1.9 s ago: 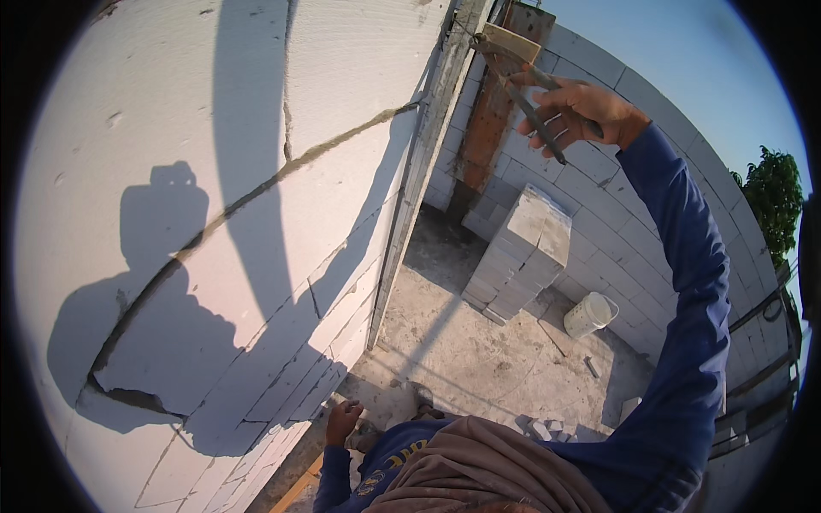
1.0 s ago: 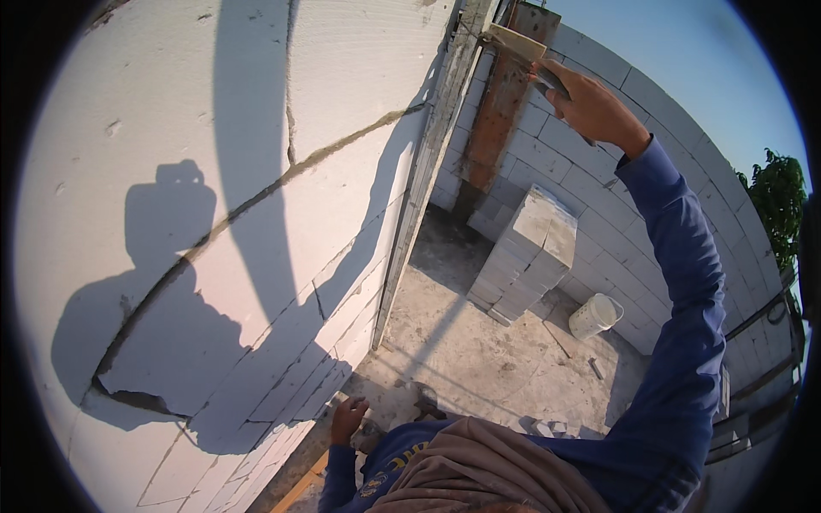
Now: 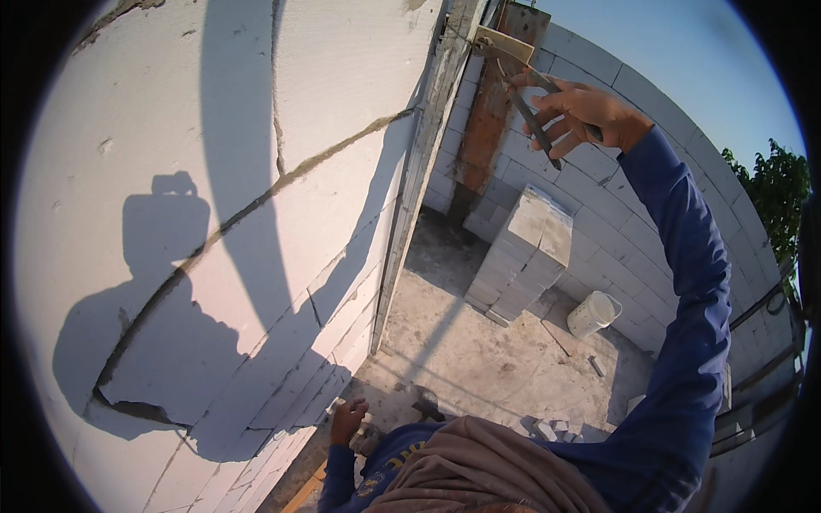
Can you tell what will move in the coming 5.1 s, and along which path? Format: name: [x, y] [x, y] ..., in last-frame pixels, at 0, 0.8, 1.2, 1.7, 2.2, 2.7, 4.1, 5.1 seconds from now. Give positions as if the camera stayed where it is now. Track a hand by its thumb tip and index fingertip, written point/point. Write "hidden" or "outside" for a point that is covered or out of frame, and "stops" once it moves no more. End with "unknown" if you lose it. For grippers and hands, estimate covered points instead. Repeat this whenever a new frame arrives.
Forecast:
metal pincers: [523, 87] [494, 85] [501, 89] [521, 88] [504, 76] [509, 75] [517, 88] [510, 88]
right hand: [537, 99]/[520, 87] [502, 118]/[504, 90] [511, 119]/[507, 93] [537, 101]/[518, 86] [523, 108]/[527, 82] [515, 112]/[518, 106] [535, 107]/[511, 89] [518, 106]/[515, 94]

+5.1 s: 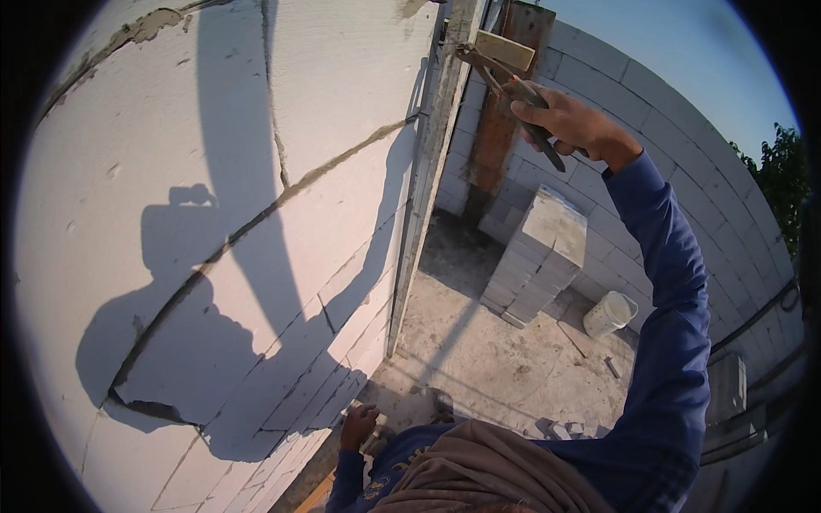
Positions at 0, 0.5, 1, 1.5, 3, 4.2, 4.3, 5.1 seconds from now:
metal pincers: [508, 90] [482, 91] [494, 84] [487, 87] [521, 90] [511, 100] [512, 95] [506, 94]
left hand: [377, 410]/[373, 407] [383, 403]/[381, 400] [393, 398]/[388, 395] [388, 401]/[385, 397] [386, 410]/[385, 406] [376, 404]/[375, 402] [379, 404]/[378, 402] [374, 410]/[373, 406]
right hand: [516, 108]/[514, 96] [491, 131]/[492, 104] [503, 115]/[505, 114] [501, 119]/[503, 110] [519, 86]/[520, 90] [522, 112]/[508, 93] [522, 105]/[513, 87] [506, 115]/[506, 95]

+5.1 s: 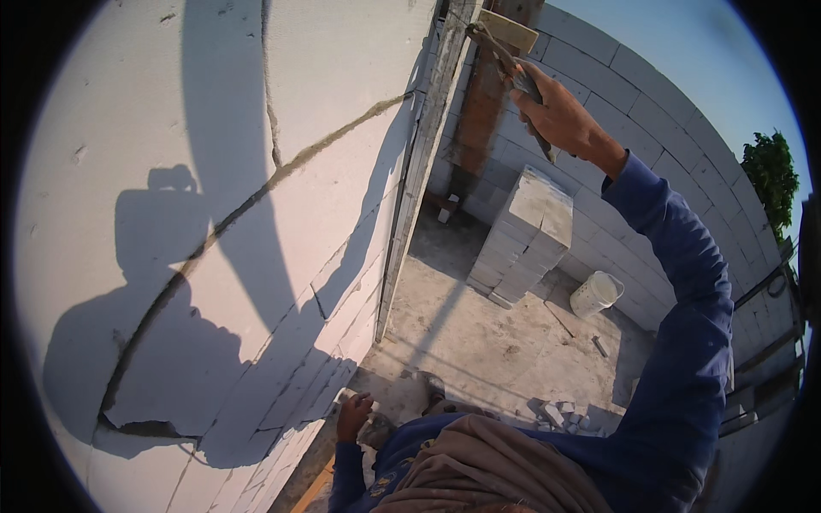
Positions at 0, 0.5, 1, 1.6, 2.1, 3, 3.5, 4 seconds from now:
metal pincers: [512, 72] [487, 96] [508, 155] [493, 326] [525, 343] [498, 290] [481, 250] [467, 268]
thin piece of tie wire: hidden hidden hidden hidden hidden hidden outside [430, 267]
left hand: [370, 399]/[368, 395] [366, 393]/[363, 389] [370, 397]/[366, 390] [387, 362]/[366, 357] [440, 205]/[404, 187] [430, 10]/[379, 4] outside [504, 272]/[480, 332]
right hand: [512, 93]/[511, 73] [482, 126]/[482, 103] [504, 140]/[506, 108] [498, 333]/[490, 329] [519, 346]/[520, 344] [493, 293]/[491, 293] [479, 256]/[477, 255] [469, 273]/[467, 271]

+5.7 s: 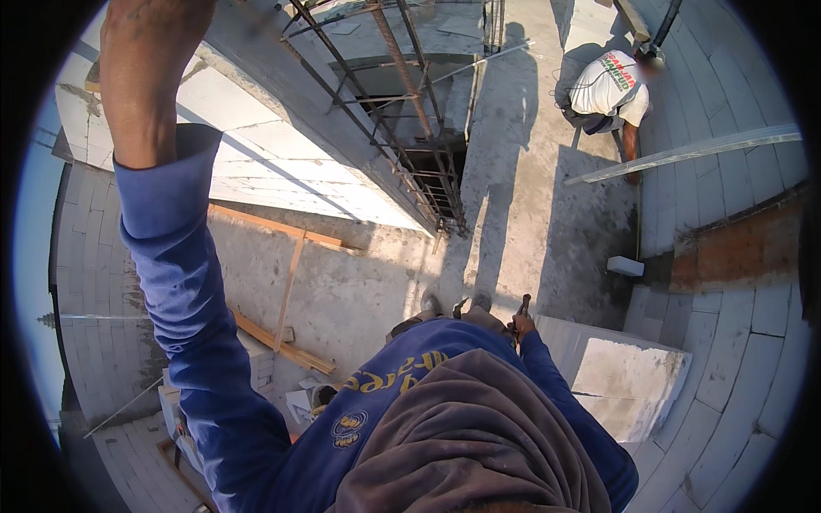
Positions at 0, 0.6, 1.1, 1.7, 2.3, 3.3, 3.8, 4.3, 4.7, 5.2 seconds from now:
metal pincers: [522, 312] [535, 309] [527, 325] [531, 321] [532, 302] [575, 231] [544, 175] [510, 131] [422, 91] [376, 30]
right hand: [513, 320]/[516, 317] [520, 314]/[524, 312] [518, 322]/[521, 321] [521, 330]/[524, 324] [520, 308]/[526, 304] [576, 238]/[574, 237] [541, 187]/[543, 184] [517, 136]/[512, 135] [440, 89]/[421, 87] [408, 35]/[379, 28]

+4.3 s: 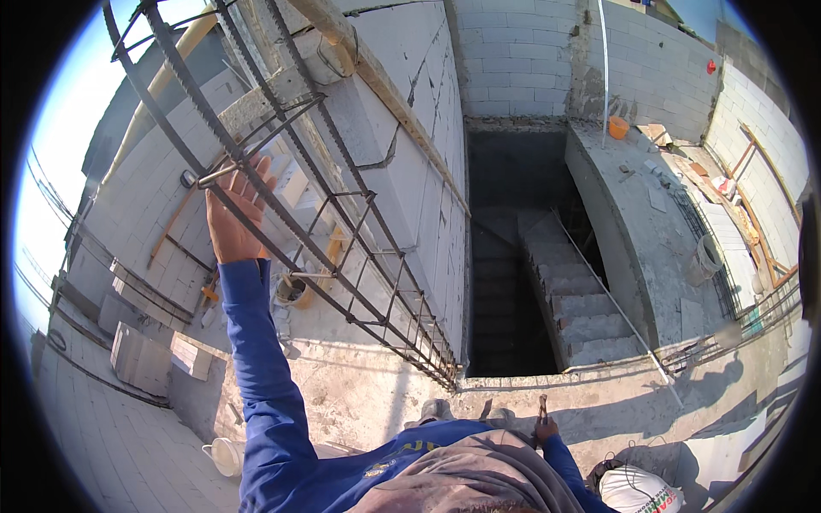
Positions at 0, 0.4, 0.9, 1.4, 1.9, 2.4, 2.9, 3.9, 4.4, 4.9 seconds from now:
metal pincers: [543, 413] [526, 314] [501, 247] [458, 205] [460, 142] [419, 115] [428, 107] [495, 136] [592, 114] [653, 107]
long wooden batten: [389, 96] [389, 96] [389, 96] [389, 96] [389, 96] [389, 96] [389, 96] [389, 96] [480, 167] [552, 149]
left hand: [214, 173]/[243, 151] [218, 127]/[243, 118] [229, 140]/[240, 121] [231, 126]/[244, 111] [241, 124]/[255, 117] [246, 129]/[259, 119] [249, 125]/[259, 125] [240, 122]/[254, 106] [240, 118]/[257, 101] [235, 160]/[259, 145]
right hand: [536, 421]/[540, 416] [531, 333]/[535, 312] [503, 284]/[513, 248] [465, 262]/[475, 210] [476, 195]/[488, 154] [421, 157]/[429, 124] [440, 149]/[456, 113] [479, 118]/[471, 110] [434, 104]/[471, 117] [626, 94]/[635, 94]

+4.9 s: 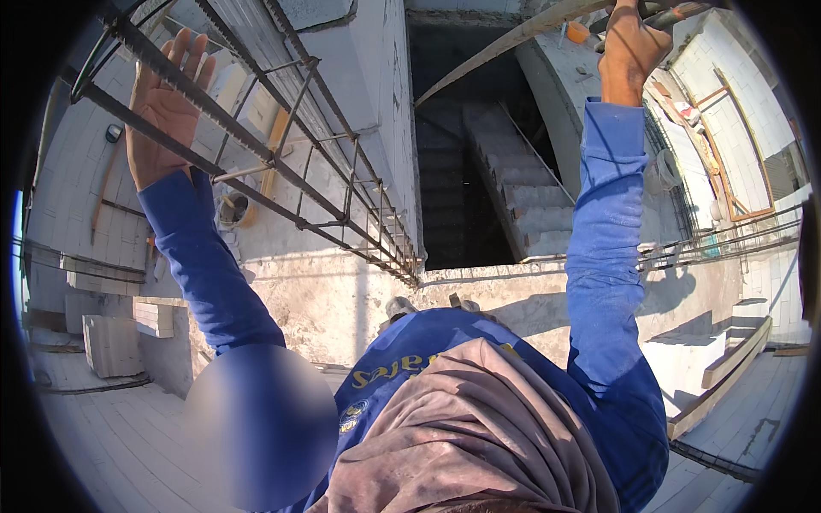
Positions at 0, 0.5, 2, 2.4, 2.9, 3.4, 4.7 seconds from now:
metal pincers: [661, 15] [719, 164] [630, 174] [564, 245] [526, 324] [489, 275] [443, 310]
long wooden batten: [520, 35] [629, 117] [496, 167] [395, 211] [374, 308] [344, 364] [250, 322]
left hand: [142, 70]/[173, 45] [305, 304]/[307, 302] [525, 184]/[515, 197] [449, 194]/[445, 220] [322, 313]/[337, 338] [240, 389]/[266, 408] [255, 339]/[272, 336]
right hand: outside [720, 144]/[715, 147] [617, 145]/[615, 127] [560, 260]/[552, 255] [524, 332]/[526, 331] [494, 301]/[500, 283] [440, 323]/[451, 307]

